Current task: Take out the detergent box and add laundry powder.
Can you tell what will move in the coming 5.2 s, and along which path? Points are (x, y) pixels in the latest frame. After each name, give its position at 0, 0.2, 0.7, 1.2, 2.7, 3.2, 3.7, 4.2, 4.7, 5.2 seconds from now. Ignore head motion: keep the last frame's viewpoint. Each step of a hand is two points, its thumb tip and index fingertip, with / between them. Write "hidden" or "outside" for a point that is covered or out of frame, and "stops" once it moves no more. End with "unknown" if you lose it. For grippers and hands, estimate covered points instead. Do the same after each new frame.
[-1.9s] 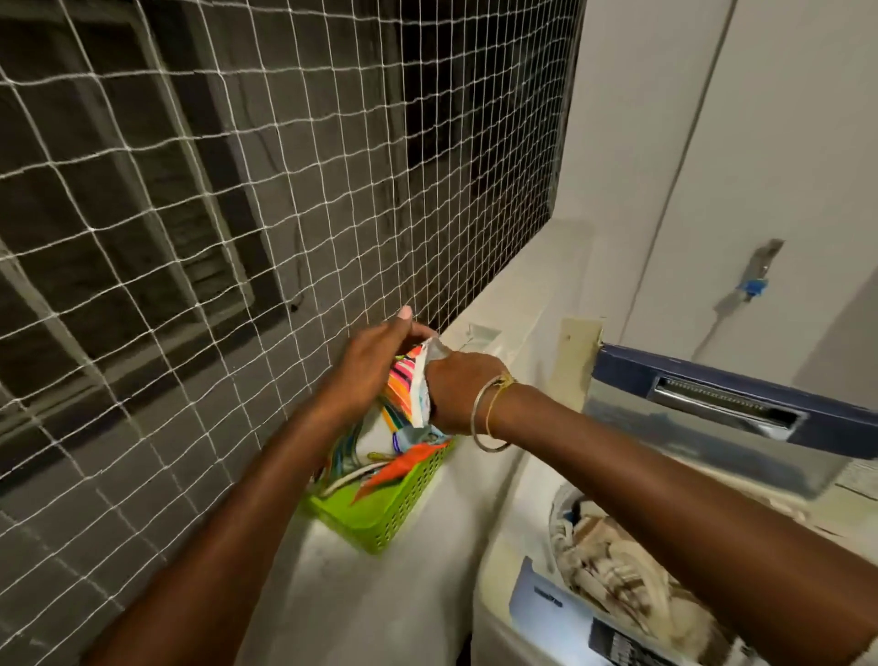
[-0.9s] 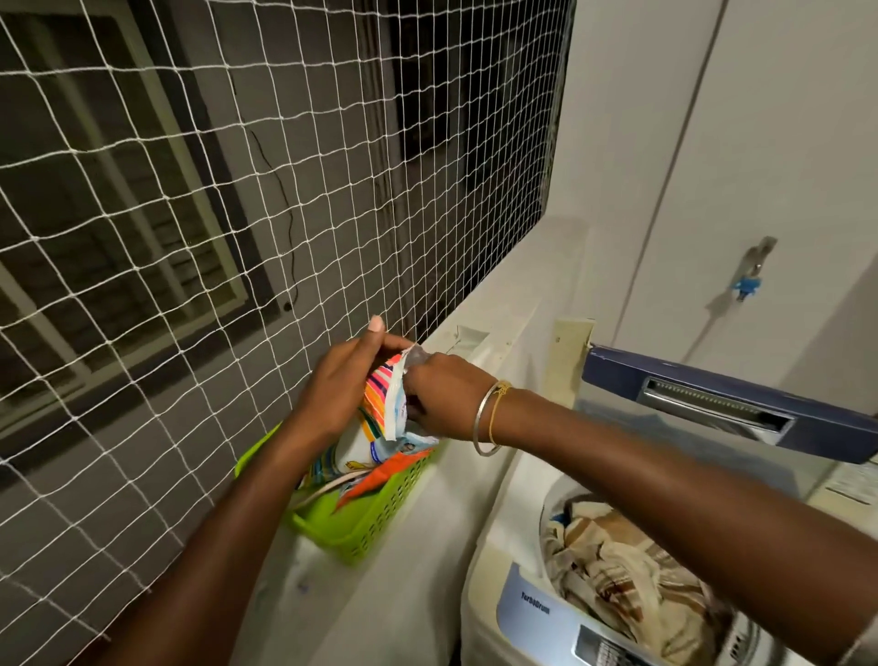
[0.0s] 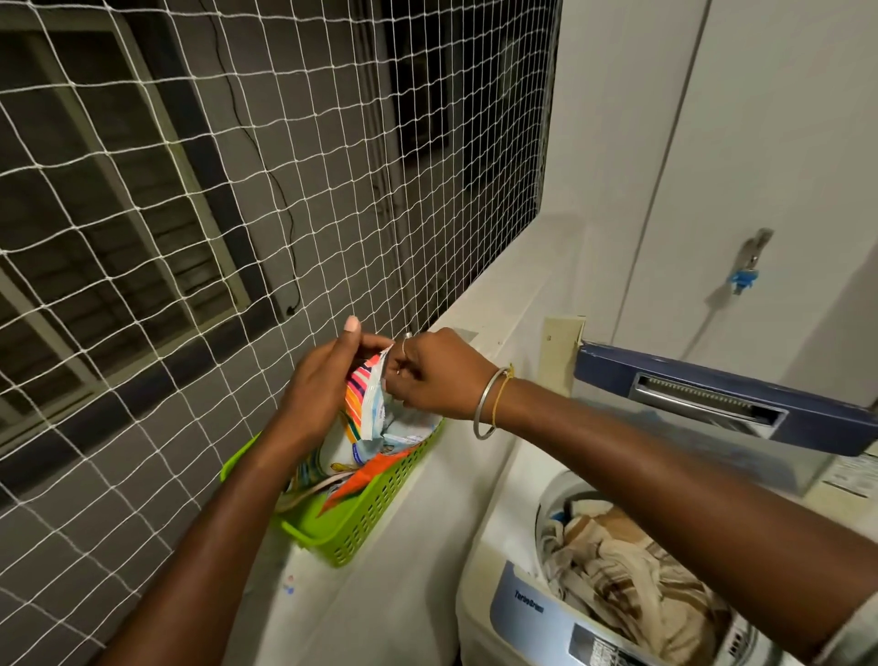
small spoon: hidden hidden (398, 396) (418, 369) (463, 335) (471, 322) (473, 304) (431, 354) (435, 355) (439, 356)
left hand: (355, 320)/(394, 343) (354, 320)/(395, 345) (350, 315)/(393, 344) (354, 296)/(401, 332) (412, 274)/(427, 316) (412, 276)/(430, 320) (390, 283)/(417, 330) (379, 301)/(410, 353) (376, 301)/(403, 349) (391, 290)/(416, 343)
right hand: (389, 374)/(392, 382) (385, 386)/(392, 384) (415, 371)/(404, 385) (455, 328)/(448, 337) (487, 310)/(479, 315) (494, 296)/(483, 303) (510, 278)/(498, 282) (450, 338)/(435, 341) (392, 394)/(386, 403) (460, 336)/(450, 339)

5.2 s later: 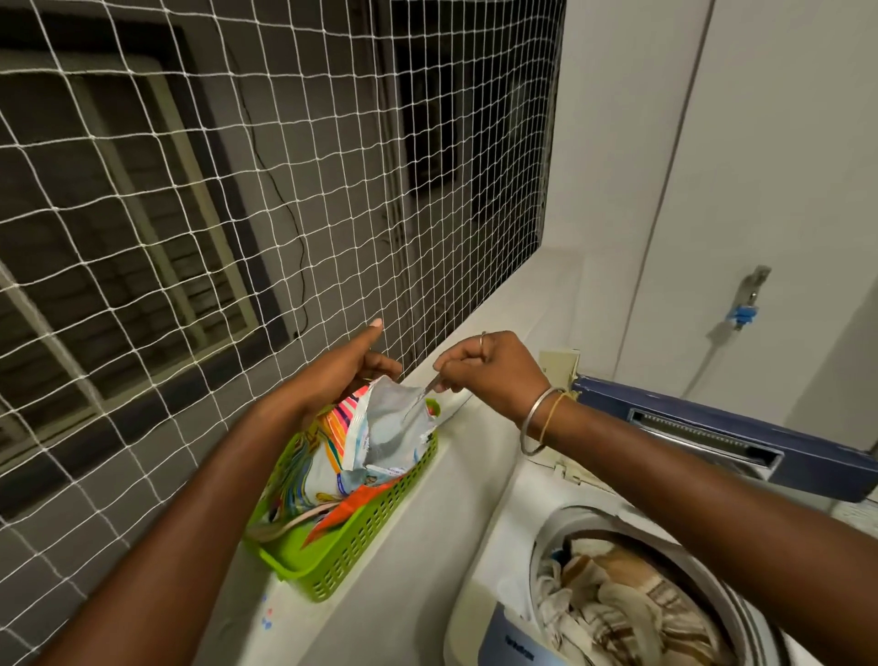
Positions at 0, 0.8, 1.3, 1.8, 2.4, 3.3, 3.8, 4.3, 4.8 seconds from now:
colorful laundry powder bag: (357, 446) (359, 448) (359, 448) (359, 448) (355, 445) (382, 436) stops
small spoon: (427, 389) (455, 340) (452, 368) (469, 339) (425, 390) hidden hidden hidden hidden
white detergent box: (450, 383) (450, 383) (450, 383) (450, 383) (450, 383) (450, 383) (469, 371) (455, 382) (468, 368)
left hand: (382, 323)/(406, 375) (387, 309)/(410, 354) (379, 311)/(403, 355) (384, 318)/(408, 363) (371, 330)/(401, 380) (503, 315)/(504, 335) (476, 377)/(444, 372) (469, 394)/(428, 400) (478, 381)/(453, 375)
right hand: (447, 370)/(438, 372) (488, 312)/(482, 318) (479, 341)/(469, 345) (498, 316)/(487, 315) (446, 378)/(431, 377) (482, 360)/(478, 367) (490, 364)/(482, 366) (474, 360)/(469, 365) (500, 347)/(504, 353)

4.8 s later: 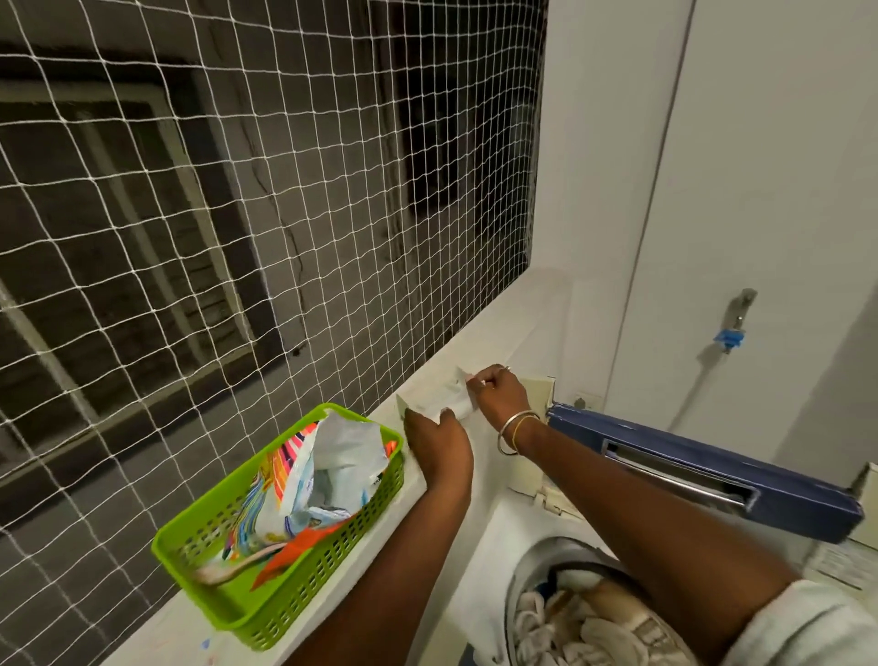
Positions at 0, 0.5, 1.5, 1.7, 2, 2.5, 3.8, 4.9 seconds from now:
white detergent box: (439, 397) (496, 412) (650, 521) (654, 543) (647, 578) (636, 582) (634, 574) (634, 567)
left hand: (444, 412)/(420, 405) (459, 418)/(460, 424) (606, 511)/(605, 494) (615, 534)/(611, 518) (612, 565)/(610, 554) (606, 564)/(606, 564) (603, 548)/(607, 565) (595, 547)/(589, 539)
right hand: (470, 375)/(474, 382) (535, 410)/(542, 420) (703, 542)/(702, 527) (704, 564)/(702, 548) (696, 591)/(691, 576) (676, 591)/(670, 589) (682, 575)/(671, 579) (673, 586)/(691, 586)

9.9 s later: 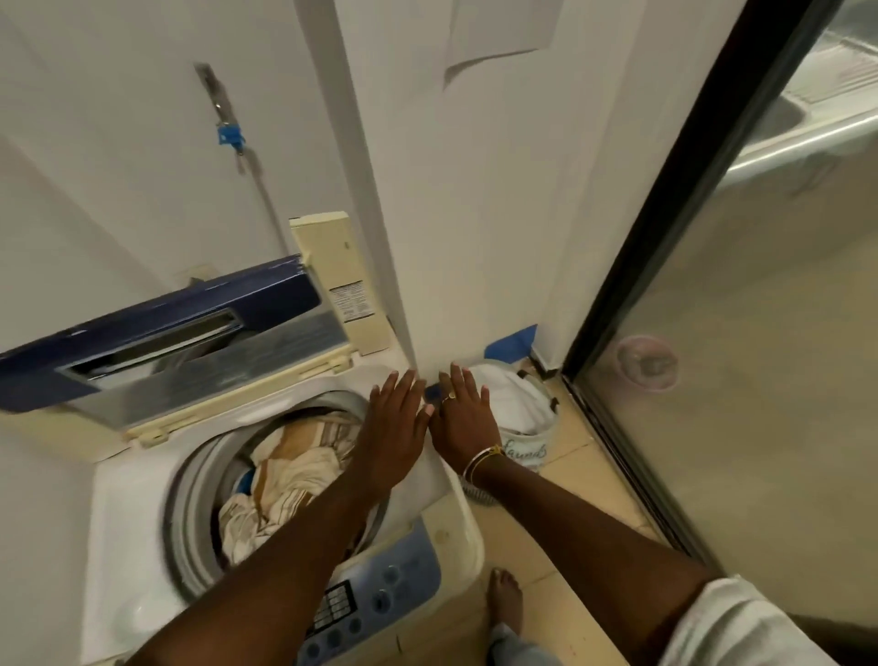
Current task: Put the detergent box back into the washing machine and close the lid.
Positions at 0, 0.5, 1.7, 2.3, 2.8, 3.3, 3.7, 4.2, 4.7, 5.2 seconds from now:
left hand: (427, 404)/(423, 380) (458, 396)/(453, 372) (261, 505)/(258, 470) (174, 599)/(158, 560) (181, 605)/(168, 563) (145, 524)/(122, 481) (126, 440)/(110, 382) (146, 417)/(141, 367) (125, 445)/(139, 443) (144, 510)/(155, 528)
right hand: (435, 403)/(447, 372) (472, 388)/(488, 362) (304, 474)/(318, 424) (236, 543)/(251, 483) (256, 549)/(270, 490) (199, 480)/(202, 416) (168, 427)/(153, 363) (181, 410)/(172, 360) (158, 448)/(168, 429) (172, 509)/(209, 513)

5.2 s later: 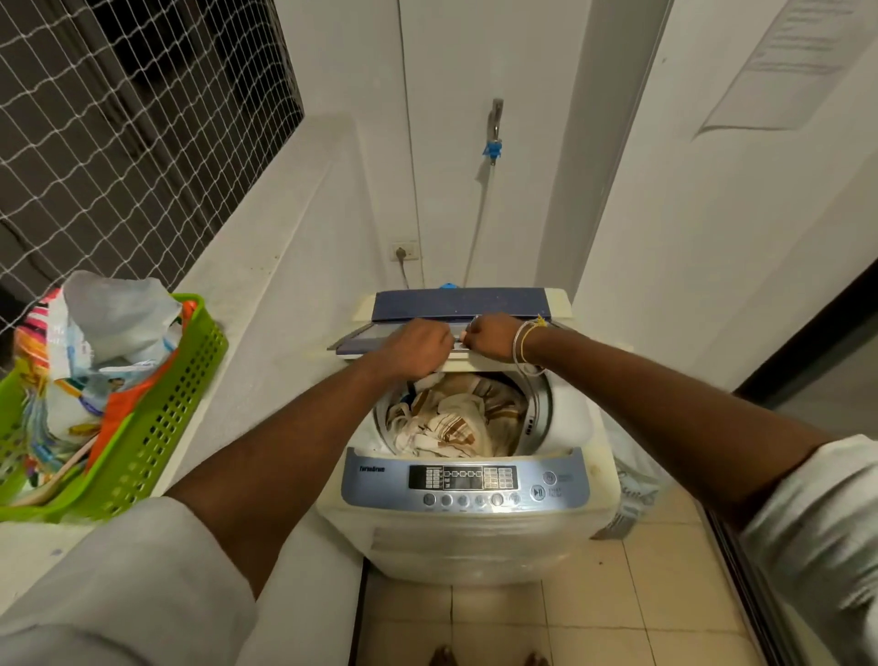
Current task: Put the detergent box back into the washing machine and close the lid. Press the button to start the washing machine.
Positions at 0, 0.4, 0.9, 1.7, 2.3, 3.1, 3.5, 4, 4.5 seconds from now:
left hand: (446, 337)/(438, 355) (447, 424)/(444, 435) (439, 445)/(444, 447) (425, 477)/(445, 429) (424, 482)/(444, 434) (426, 498)/(435, 463) (425, 534)/(422, 492) (440, 581)/(429, 525) (446, 570)/(434, 516)
right hand: (462, 343)/(476, 358) (472, 428)/(480, 434) (481, 444)/(474, 445) (487, 472)/(478, 444) (478, 494)/(477, 435) (475, 477)/(480, 439) (481, 541)/(485, 492) (467, 583)/(481, 530) (474, 559)/(501, 508)

